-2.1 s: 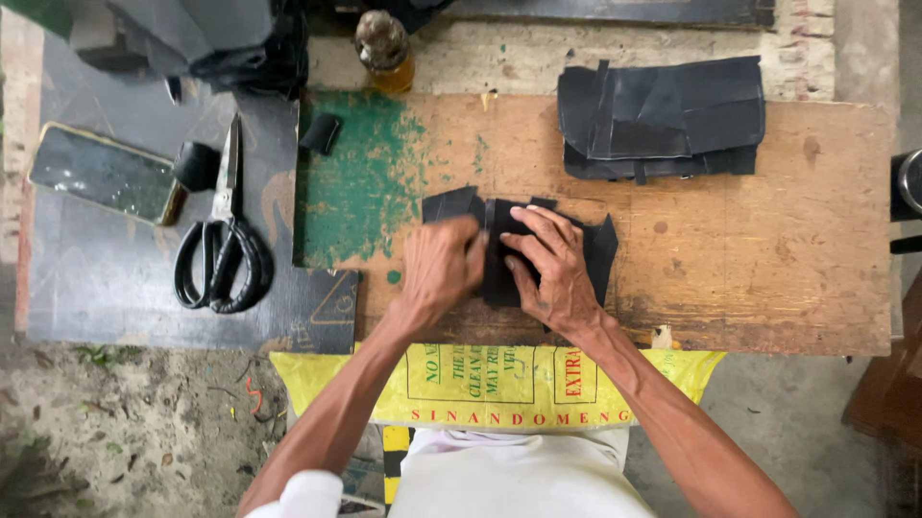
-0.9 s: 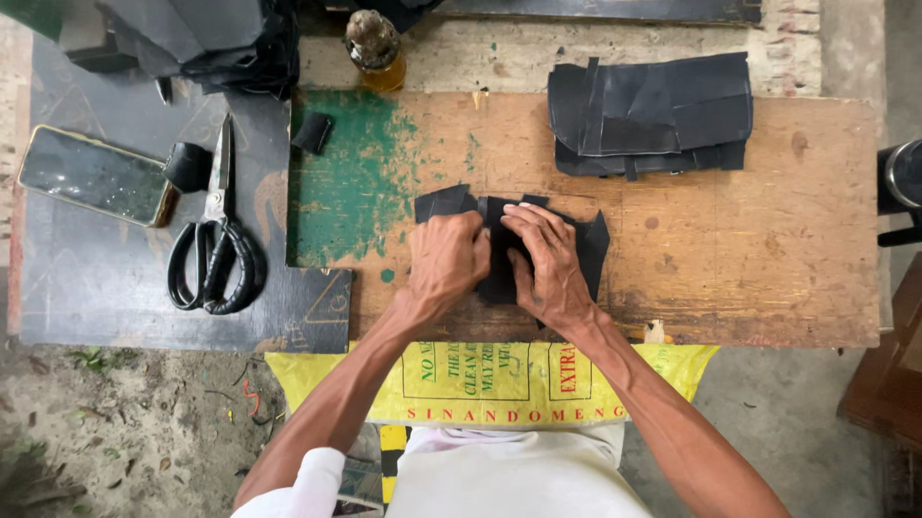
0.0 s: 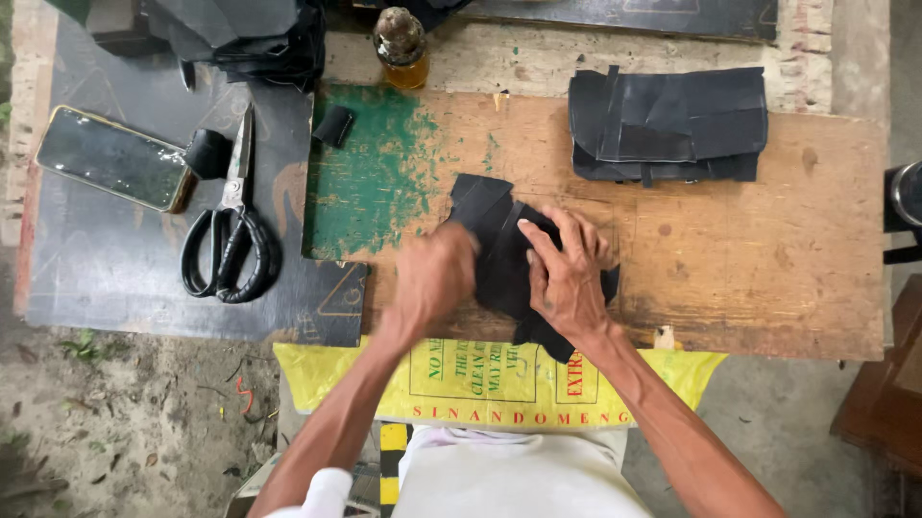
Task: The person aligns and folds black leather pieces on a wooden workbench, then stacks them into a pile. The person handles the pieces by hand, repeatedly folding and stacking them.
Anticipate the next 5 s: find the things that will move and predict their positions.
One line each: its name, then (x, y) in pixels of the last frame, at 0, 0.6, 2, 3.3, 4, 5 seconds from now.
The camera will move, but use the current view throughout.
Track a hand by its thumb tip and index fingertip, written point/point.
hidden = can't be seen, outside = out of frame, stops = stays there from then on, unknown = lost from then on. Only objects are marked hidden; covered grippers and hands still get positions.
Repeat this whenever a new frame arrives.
black patchwork leather panel: (521, 266) (523, 267) outside (496, 224) stops
small black scrap: hidden (379, 210) (335, 172) stops
left hand: (467, 232)/(469, 241) (437, 239)/(420, 203) outside outside outside (480, 223)/(457, 154)
right hand: (533, 253)/(522, 221) (538, 257)/(543, 218) (663, 217)/(648, 223) (581, 238)/(584, 211) (584, 239)/(588, 212) (563, 255)/(562, 232)

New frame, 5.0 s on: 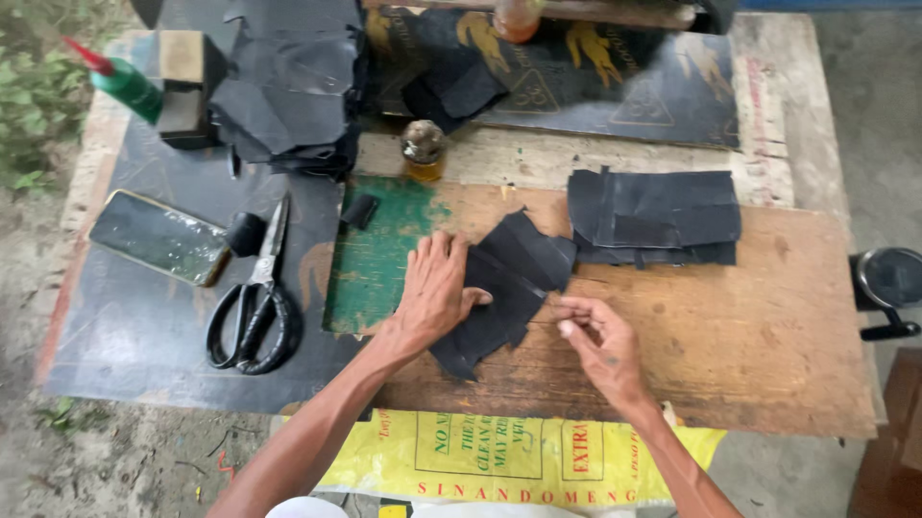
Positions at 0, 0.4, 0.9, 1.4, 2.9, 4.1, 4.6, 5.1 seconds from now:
black patchwork leather panel: (498, 292) (487, 290) (495, 290) (287, 11) (328, 56) (329, 58) (337, 48) (311, 39)
tall stack of black leather panels: (292, 89) (292, 89) (292, 89) (292, 89) (302, 71) (308, 77) (319, 70) (298, 54)
left hand: (487, 295)/(466, 233) (385, 248)/(395, 214) (466, 289)/(446, 258) outside (265, 121)/(258, 104) (262, 47)/(290, 81) (269, 35)/(302, 78) (260, 52)/(295, 62)
right hand: (565, 326)/(562, 303) (561, 325)/(563, 295) (568, 321)/(569, 290) (577, 311)/(579, 285) (337, 78)/(347, 87) (344, 65)/(347, 72) (348, 56)/(350, 66) (335, 55)/(339, 62)

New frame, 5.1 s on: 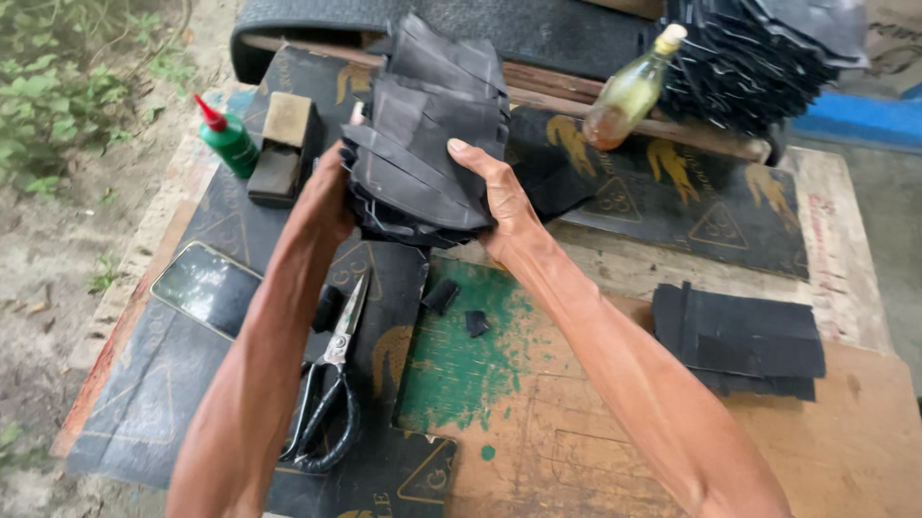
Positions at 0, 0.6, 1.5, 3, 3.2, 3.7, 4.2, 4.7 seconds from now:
black patchwork leather panel: (429, 127) (689, 366) (826, 213) (779, 178) stops
tall stack of black leather panels: (426, 144) (670, 369) (799, 221) (765, 194) stops
square black leather piece: (555, 184) (555, 184) (555, 184) (549, 187) (634, 164) (584, 424) (567, 420) (556, 409)
left hand: (363, 125)/(389, 136) (555, 286)/(583, 289) (736, 150)/(708, 181) (536, 180)/(516, 138) (598, 145)/(593, 112) (514, 405)/(497, 355) (528, 427)/(509, 383) (588, 473)/(587, 441)
right hand: (455, 147)/(442, 147) (718, 396)/(675, 389) (821, 229)/(790, 212) (736, 271)/(722, 254) (736, 312)/(725, 284) (603, 466)/(614, 404) (585, 458)/(596, 404) (623, 422)/(618, 410)

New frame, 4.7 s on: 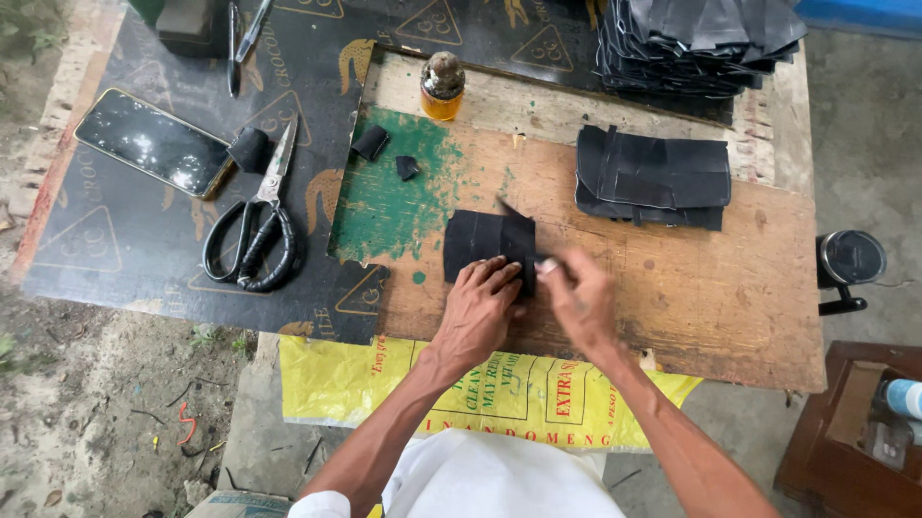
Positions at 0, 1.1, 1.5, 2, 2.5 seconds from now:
square black leather piece: (484, 248) (484, 246) (484, 246) (481, 279) (521, 229)
small black leather patch: (521, 230) (604, 228) stops
thin black leather strip: hidden (523, 245) (518, 250) (573, 272) (566, 222)
left hand: (518, 307)/(517, 280) (499, 297)/(512, 265) (496, 298)/(507, 268) (491, 240)/(502, 219) (491, 323)/(490, 306)
right hand: (552, 266)/(549, 258) (527, 279)/(532, 264) (529, 268)/(536, 266) (583, 281)/(577, 272) (567, 248)/(567, 237)

